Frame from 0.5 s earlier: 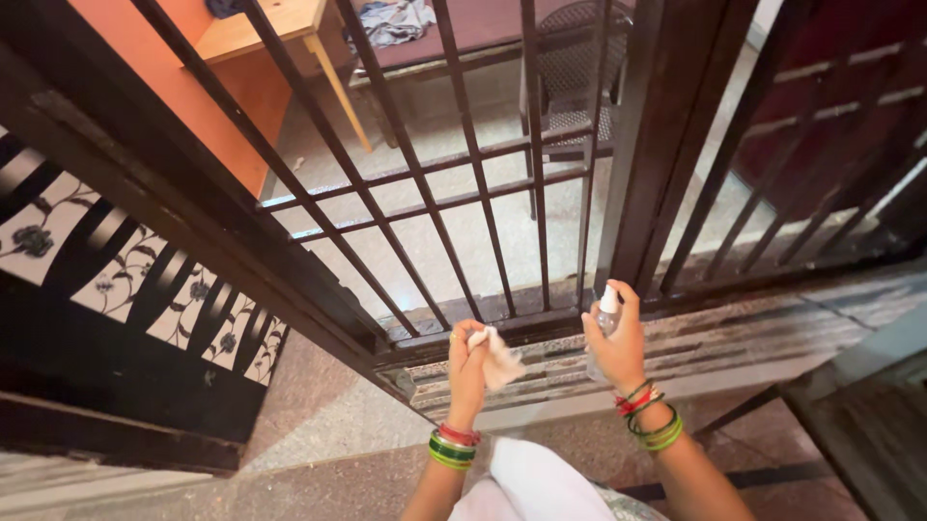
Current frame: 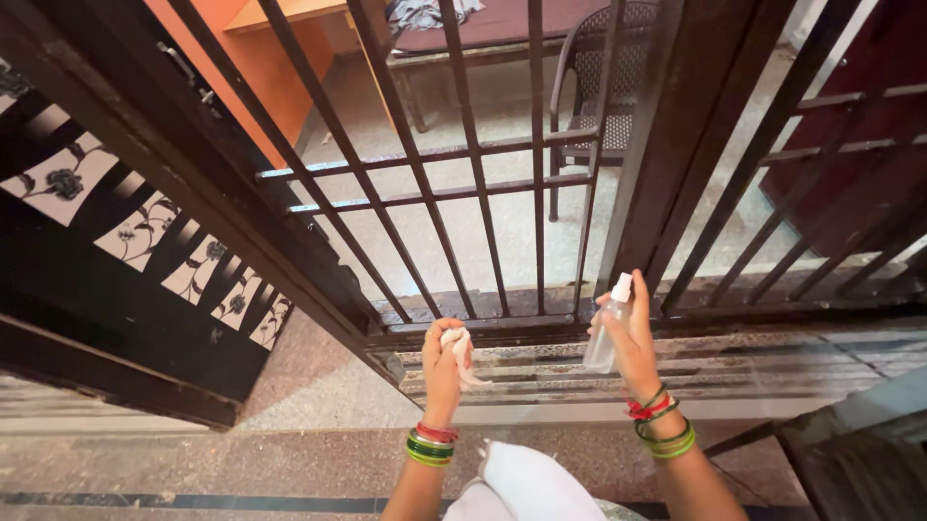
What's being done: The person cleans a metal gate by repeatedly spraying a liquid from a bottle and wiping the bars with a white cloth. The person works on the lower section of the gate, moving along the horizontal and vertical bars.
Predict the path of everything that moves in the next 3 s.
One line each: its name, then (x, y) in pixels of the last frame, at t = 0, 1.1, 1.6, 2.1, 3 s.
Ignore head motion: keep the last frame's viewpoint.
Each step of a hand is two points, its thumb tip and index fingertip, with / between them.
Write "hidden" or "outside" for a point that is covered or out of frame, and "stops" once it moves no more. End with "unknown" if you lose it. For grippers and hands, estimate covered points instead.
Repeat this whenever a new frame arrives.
clear spray bottle with white nozzle: (608, 324) (599, 304) (458, 266) (460, 293) (463, 335)
white cloth: (461, 356) (425, 359) (365, 360) (330, 373) (334, 368)
left hand: (461, 335)/(458, 325) (423, 338)/(420, 327) (362, 341)/(363, 331) (327, 353)/(327, 346) (334, 347)/(337, 338)
right hand: (605, 316)/(637, 272) (576, 293)/(611, 267) (451, 262)/(452, 231) (360, 327)/(336, 301) (454, 334)/(467, 309)

